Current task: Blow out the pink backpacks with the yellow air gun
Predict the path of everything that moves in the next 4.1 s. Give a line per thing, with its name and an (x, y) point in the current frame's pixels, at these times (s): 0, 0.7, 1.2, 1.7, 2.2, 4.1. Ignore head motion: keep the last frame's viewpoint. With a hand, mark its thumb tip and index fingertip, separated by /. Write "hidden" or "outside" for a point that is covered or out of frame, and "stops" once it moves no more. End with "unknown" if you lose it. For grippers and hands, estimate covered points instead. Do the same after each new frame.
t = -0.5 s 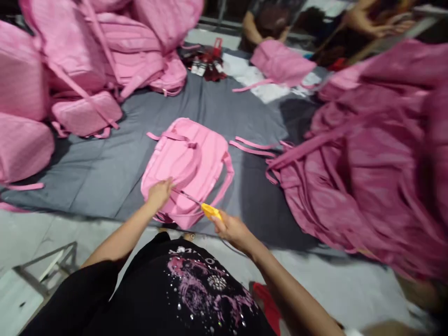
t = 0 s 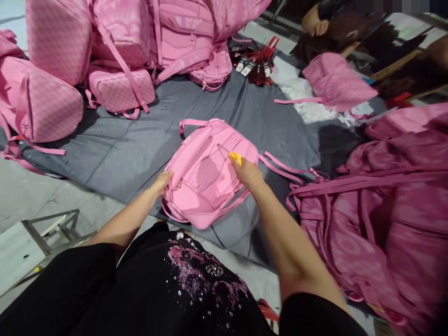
pink backpack: (209, 174) (209, 170) (214, 171) (223, 183) (216, 177) (283, 188)
yellow air gun: (235, 158) (280, 167) (297, 243) (244, 231) (207, 223) (236, 263)
left hand: (173, 170)/(177, 174) (206, 209)/(209, 190) (213, 208)/(215, 198) (205, 198)/(203, 191) (188, 180)/(192, 186) (261, 208)/(266, 174)
right hand: (229, 167)/(233, 172) (266, 178)/(271, 186) (289, 244)/(288, 258) unknown

